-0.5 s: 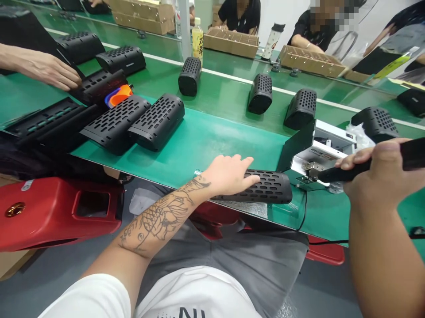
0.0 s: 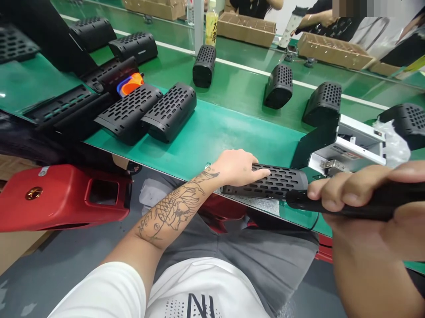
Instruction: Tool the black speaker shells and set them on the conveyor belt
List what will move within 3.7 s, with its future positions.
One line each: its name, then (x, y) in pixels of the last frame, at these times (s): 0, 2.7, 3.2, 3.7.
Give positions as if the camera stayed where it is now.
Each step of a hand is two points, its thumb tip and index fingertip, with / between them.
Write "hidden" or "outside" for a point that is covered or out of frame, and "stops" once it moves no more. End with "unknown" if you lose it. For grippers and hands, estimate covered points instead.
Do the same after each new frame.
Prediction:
black electric screwdriver: (359, 200) hidden hidden (271, 189)
black perforated speaker shell: (264, 182) (255, 186) (255, 185) (250, 182)
left hand: (272, 171)/(255, 167) (255, 198)/(258, 202) (251, 202)/(253, 199) (239, 198)/(248, 168)

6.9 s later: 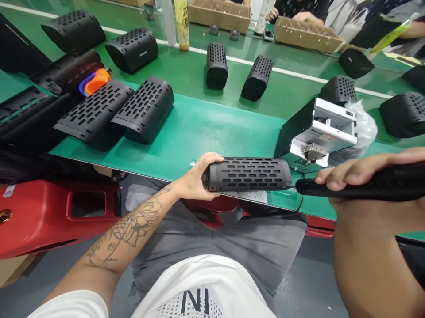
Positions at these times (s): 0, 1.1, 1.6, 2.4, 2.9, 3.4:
black electric screwdriver: (362, 185) hidden hidden (380, 142) (377, 148) hidden
black perforated speaker shell: (247, 175) (253, 166) (245, 169) (250, 168) (247, 172) (237, 174)

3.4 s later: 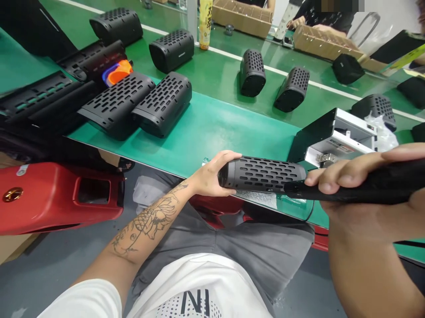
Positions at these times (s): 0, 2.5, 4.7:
left hand: (233, 193)/(244, 156) (239, 195)/(245, 159) (264, 189)/(273, 156)

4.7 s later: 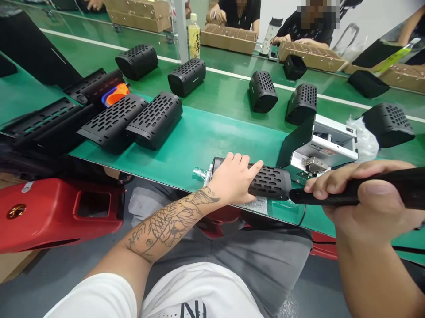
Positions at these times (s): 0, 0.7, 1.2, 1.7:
black electric screwdriver: (359, 192) (345, 189) (365, 159) (321, 191)
left hand: (254, 195)/(259, 162) (255, 198)/(258, 162) (255, 201)/(254, 164) (241, 199)/(250, 163)
right hand: (362, 183)/(354, 175) (335, 187)/(336, 185) (368, 136)/(376, 144) (350, 186)/(342, 172)

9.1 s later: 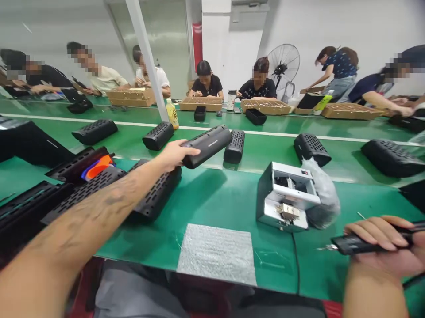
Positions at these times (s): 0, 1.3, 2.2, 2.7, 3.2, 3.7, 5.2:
black electric screwdriver: (379, 240) (305, 300) (291, 288) (320, 215) (239, 296) (220, 290) outside
black perforated speaker shell: (207, 147) (220, 256) (219, 254) (221, 250) stops
left hand: (198, 152)/(192, 142) (198, 280)/(192, 233) (198, 279)/(194, 233) (202, 278)/(193, 230) (204, 278)/(195, 230) (205, 278)/(196, 232) (209, 281)/(198, 231)
right hand: outside/(388, 221) outside/(321, 271) (306, 296)/(307, 263) (320, 190)/(329, 200) outside/(258, 265) (215, 299)/(228, 280) outside/(203, 284)

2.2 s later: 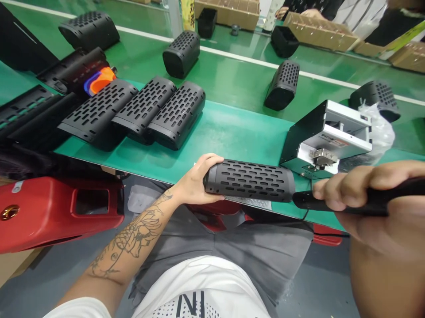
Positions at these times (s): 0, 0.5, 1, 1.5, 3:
black electric screwdriver: (362, 198) (385, 152) (324, 193) (301, 187) (281, 199)
left hand: (224, 197)/(226, 160) (227, 197)/(226, 158) (228, 198)/(227, 159) (229, 197)/(227, 160) (232, 200)/(229, 160)
right hand: (421, 196)/(384, 182) (412, 122)/(412, 135) (379, 203)/(354, 170) (304, 191)/(309, 182) (308, 205)/(306, 173)

